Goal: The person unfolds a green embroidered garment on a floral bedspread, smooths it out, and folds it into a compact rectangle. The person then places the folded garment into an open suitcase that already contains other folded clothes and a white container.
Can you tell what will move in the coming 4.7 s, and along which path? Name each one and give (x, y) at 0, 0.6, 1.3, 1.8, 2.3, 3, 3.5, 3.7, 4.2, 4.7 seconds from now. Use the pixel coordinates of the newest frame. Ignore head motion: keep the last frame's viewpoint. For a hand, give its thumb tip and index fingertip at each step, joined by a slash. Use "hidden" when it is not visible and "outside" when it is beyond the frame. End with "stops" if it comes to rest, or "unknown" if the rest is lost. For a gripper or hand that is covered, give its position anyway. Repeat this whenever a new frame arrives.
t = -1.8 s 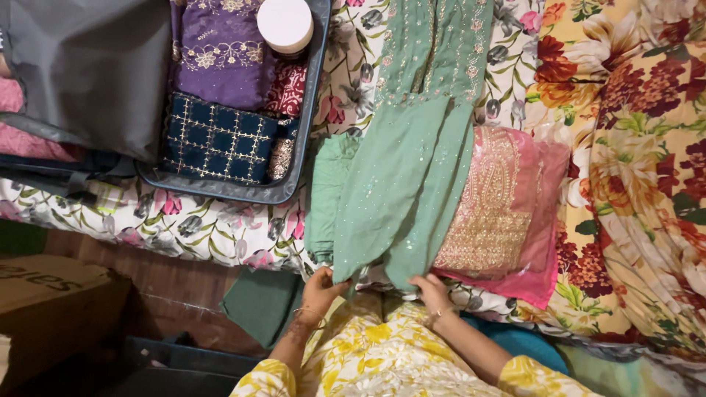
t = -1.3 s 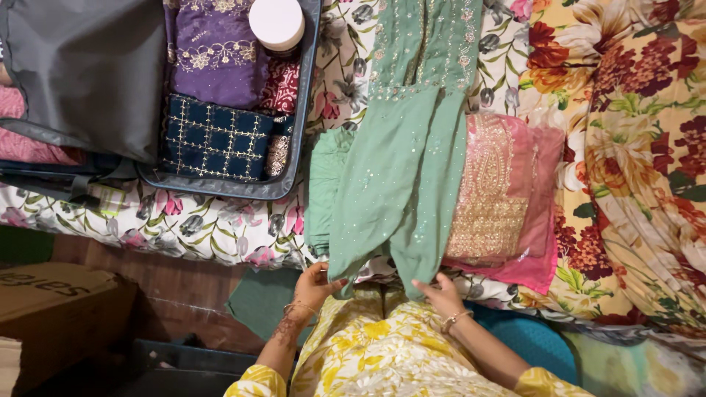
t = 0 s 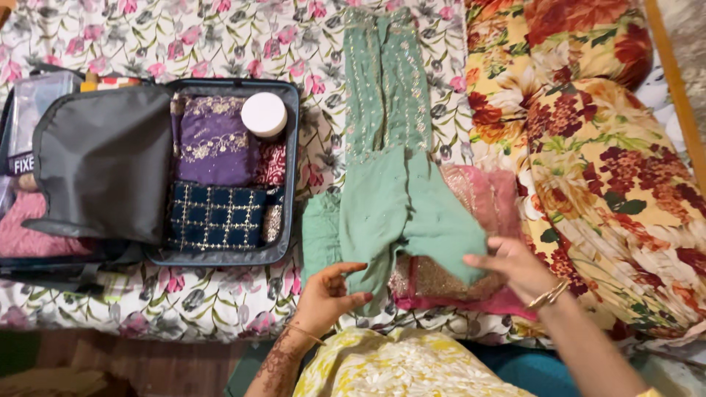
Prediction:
green embroidered garment: (390, 163) (433, 153) (447, 175) (433, 170) (457, 182) (434, 172) (430, 164) (434, 168) (426, 164) (426, 164)
left hand: (369, 299)/(365, 269) (472, 267)/(459, 230) (510, 337)/(495, 313) (499, 337)/(484, 320) (488, 337)/(477, 326) (477, 292)/(476, 280) (474, 259)/(469, 238) (474, 236)/(462, 210) (468, 238)/(457, 211) unknown
right hand: (470, 262)/(463, 252) (581, 197)/(561, 188) (585, 287)/(571, 278) (543, 287)/(542, 273) (533, 288)/(530, 274) (508, 257)/(504, 246) (497, 239)/(493, 222) (478, 231)/(472, 209) (471, 231)/(466, 208) (469, 232)/(464, 207)

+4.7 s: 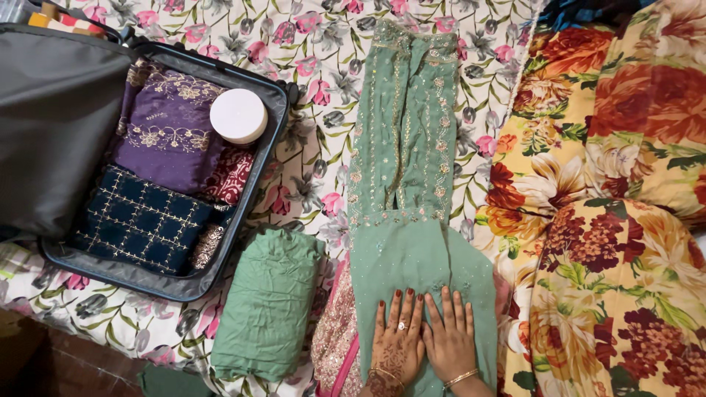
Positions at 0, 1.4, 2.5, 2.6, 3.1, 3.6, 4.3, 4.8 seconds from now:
green embroidered garment: (402, 218) (408, 222) (401, 207) (403, 208) (403, 212) (401, 213) (405, 202) (403, 160)
right hand: (426, 326)/(430, 294) (430, 304)/(436, 275) (420, 285)/(422, 256) (420, 285)/(421, 256) (425, 230)/(429, 220) (383, 212)/(398, 213) (428, 169)/(432, 169) (446, 107)/(452, 98)

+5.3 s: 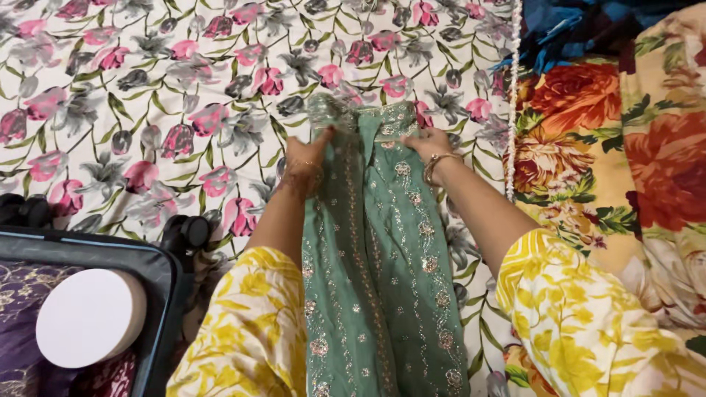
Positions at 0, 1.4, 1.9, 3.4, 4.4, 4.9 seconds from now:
green embroidered garment: (377, 276) (394, 357) (392, 362) outside outside outside
left hand: (329, 135)/(305, 136) (321, 302)/(314, 288) (330, 321)/(320, 315) outside (302, 332)/(308, 314) outside
right hand: (404, 140)/(415, 137) (445, 282)/(461, 258) (438, 301)/(452, 281) (502, 385)/(502, 363) (468, 297)/(452, 277) outside

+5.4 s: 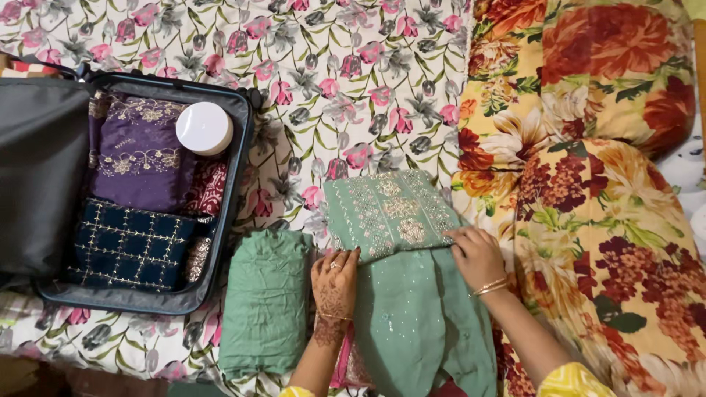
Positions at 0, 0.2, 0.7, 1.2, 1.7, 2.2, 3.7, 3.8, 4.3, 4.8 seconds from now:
green embroidered garment: (406, 270) (411, 289) (414, 285) (415, 292) (419, 309) (434, 331) (381, 199) (381, 198) (391, 208) (437, 267)
left hand: (351, 261)/(354, 245) (348, 270)/(353, 252) (352, 340)/(342, 320) outside/(382, 391) outside/(394, 388) (393, 396)/(380, 360) (324, 206)/(317, 212) (325, 199)/(329, 209) (358, 205)/(345, 202) (391, 286)/(379, 256)
right hand: (454, 242)/(446, 230) (463, 252)/(457, 240) (499, 304)/(501, 292) (473, 369)/(486, 355) (499, 391)/(493, 381) (545, 373)/(538, 323) (421, 195)/(438, 187) (421, 191)/(443, 192) (423, 207)/(431, 201) (494, 292)/(494, 273)

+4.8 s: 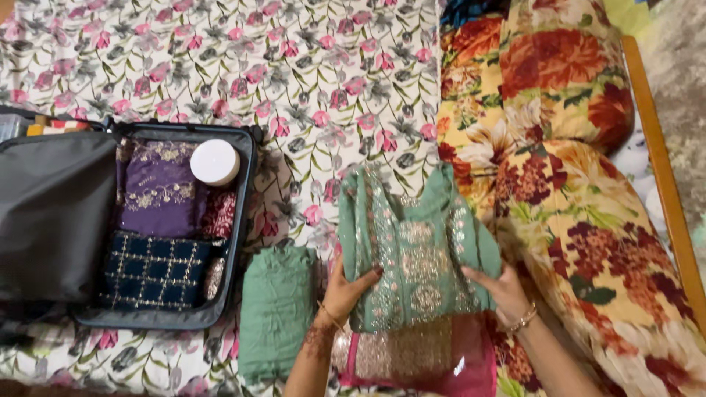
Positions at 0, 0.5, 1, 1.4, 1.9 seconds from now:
green embroidered garment: (414, 254) (409, 296) (398, 319) (402, 318) (405, 321)
left hand: (375, 274)/(363, 250) (383, 315)/(371, 298) (363, 342)/(349, 315) (361, 324)/(345, 306) (367, 323)/(333, 301)
right hand: (467, 272)/(467, 257) (454, 307)/(462, 286) (441, 352)/(452, 330) (447, 324)/(454, 305) (454, 315)/(472, 297)

